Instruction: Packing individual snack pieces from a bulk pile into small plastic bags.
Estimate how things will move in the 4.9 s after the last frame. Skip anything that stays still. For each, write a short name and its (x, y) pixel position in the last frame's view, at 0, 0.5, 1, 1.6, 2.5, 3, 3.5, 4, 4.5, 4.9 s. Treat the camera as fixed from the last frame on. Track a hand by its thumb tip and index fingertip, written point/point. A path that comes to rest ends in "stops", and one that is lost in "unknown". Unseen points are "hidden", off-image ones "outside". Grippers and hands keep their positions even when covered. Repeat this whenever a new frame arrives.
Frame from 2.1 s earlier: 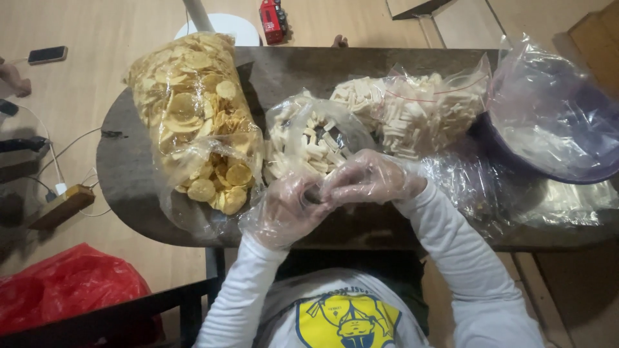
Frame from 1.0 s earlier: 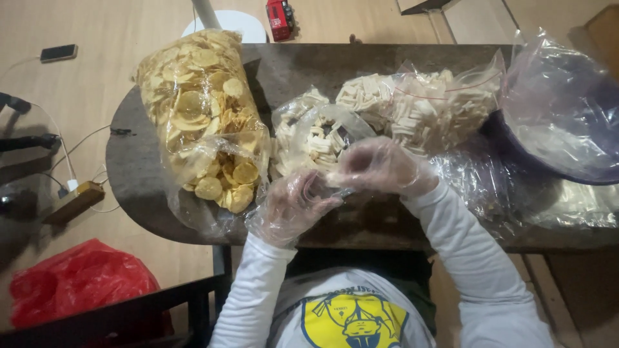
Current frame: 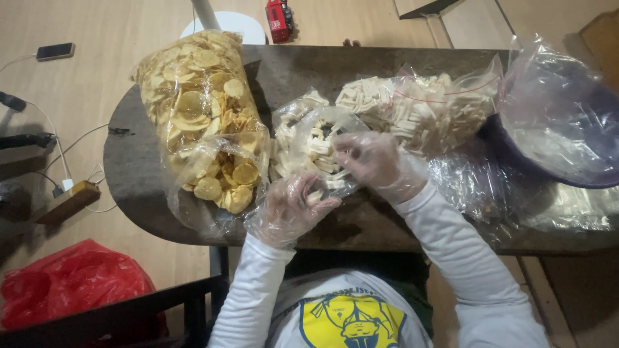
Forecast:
white snack sticks: hidden hidden (329, 174) (323, 189) hidden hidden hidden hidden hidden hidden
white snack sticks: hidden hidden hidden hidden (329, 150) (324, 184) (318, 189) hidden hidden hidden
right hand: (329, 155)/(333, 149) (326, 170)/(332, 159) (335, 171)/(340, 172) (338, 171)/(340, 175) (329, 158)/(331, 153) (335, 172)/(338, 167) (320, 186)/(328, 179) (321, 168)/(321, 155) (326, 176)/(329, 161) (329, 175)/(332, 161)

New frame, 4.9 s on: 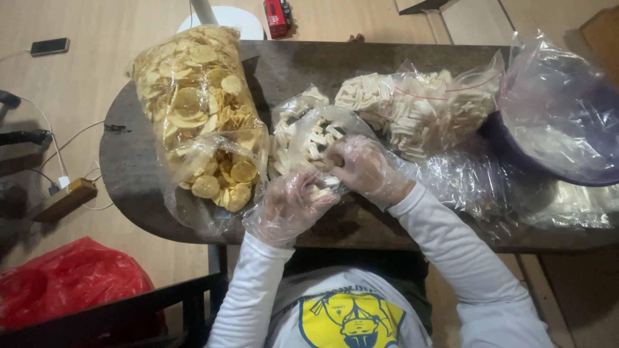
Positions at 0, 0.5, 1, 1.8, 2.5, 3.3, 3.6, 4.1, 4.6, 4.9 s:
white snack sticks: hidden hidden (328, 176) (317, 186) hidden hidden hidden hidden hidden hidden
white snack sticks: hidden hidden hidden hidden hidden hidden (335, 167) (323, 180) (313, 187) (311, 192)
left hand: (331, 189)/(322, 174) (336, 196)/(314, 171) (336, 195)/(316, 174) (332, 189)/(313, 174) (332, 190)/(304, 171) (333, 190)/(310, 174) (336, 190)/(318, 178) (334, 189)/(315, 177) (333, 190)/(315, 176) (332, 189)/(308, 173)
right hand: (328, 173)/(331, 159) (333, 146)/(336, 141) (334, 170)/(338, 164) (330, 179)/(330, 177) (324, 173)/(331, 156) (334, 148)/(335, 145) (337, 161)/(345, 147) (332, 180)/(335, 172) (326, 187)/(327, 179) (325, 180)/(327, 176)

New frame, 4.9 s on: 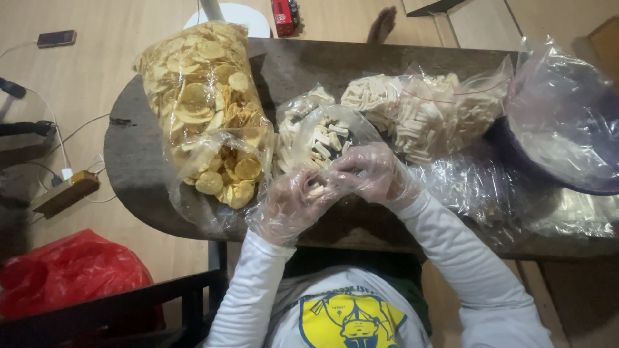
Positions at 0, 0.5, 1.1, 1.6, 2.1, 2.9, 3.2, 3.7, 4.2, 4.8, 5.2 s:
white snack sticks: hidden hidden hidden (334, 178) (312, 183) (313, 180) (313, 180) (312, 180) (313, 180) hidden hidden
white snack sticks: hidden hidden hidden hidden hidden hidden hidden (338, 155) (329, 168) (315, 180) hidden
left hand: (336, 188)/(313, 172) (336, 187)/(319, 178) (341, 189)/(321, 178) (340, 189)/(315, 171) (334, 186)/(327, 171) (337, 187)/(313, 169) (330, 183)/(335, 181) (338, 190)/(312, 169) (337, 186)/(312, 169) (330, 181)/(317, 168) (336, 193)/(317, 176)
right hand: (330, 179)/(332, 175) (335, 155)/(338, 149) (330, 180)/(322, 160) (335, 170)/(345, 161) (331, 185)/(321, 174) (331, 170)/(342, 147) (339, 161)/(337, 146) (334, 155)/(342, 144) (331, 167)/(340, 161) (328, 184)/(329, 175) (341, 185)/(327, 180)

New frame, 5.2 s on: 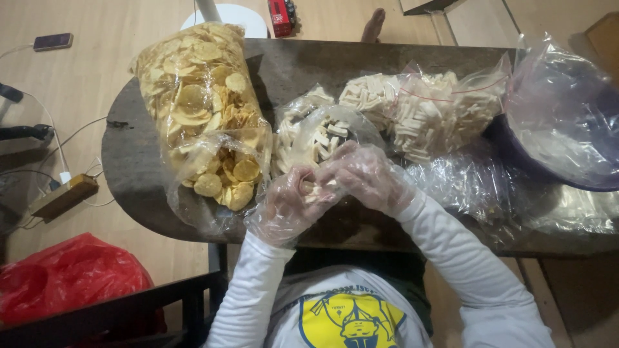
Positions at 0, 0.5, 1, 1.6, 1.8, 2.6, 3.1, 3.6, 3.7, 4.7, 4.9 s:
small clear plastic bag: (312, 189) (313, 189) (315, 188) (314, 189) (315, 189) (315, 189) (313, 188) (311, 188) (312, 188) (328, 176) (319, 185)
white snack sticks: hidden hidden hidden (328, 147) (330, 149) (323, 185) (318, 186) (317, 189) hidden hidden hidden
left hand: (334, 192)/(314, 175) (336, 195)/(316, 171) (339, 198)/(318, 173) (343, 195)/(318, 173) (337, 197)/(320, 173) (337, 195)/(317, 173) (340, 188)/(317, 169) (333, 183)/(323, 173) (336, 189)/(321, 171) (342, 203)/(315, 150) (341, 200)/(321, 154)
right hand: (338, 184)/(325, 180) (333, 157)/(333, 148) (331, 172)/(326, 153) (326, 152)/(331, 143) (331, 155)/(334, 143) (334, 178)/(326, 175) (328, 179)/(325, 176) (335, 188)/(328, 185) (336, 192)/(326, 185) (346, 173)/(349, 161) (331, 187)/(326, 180)

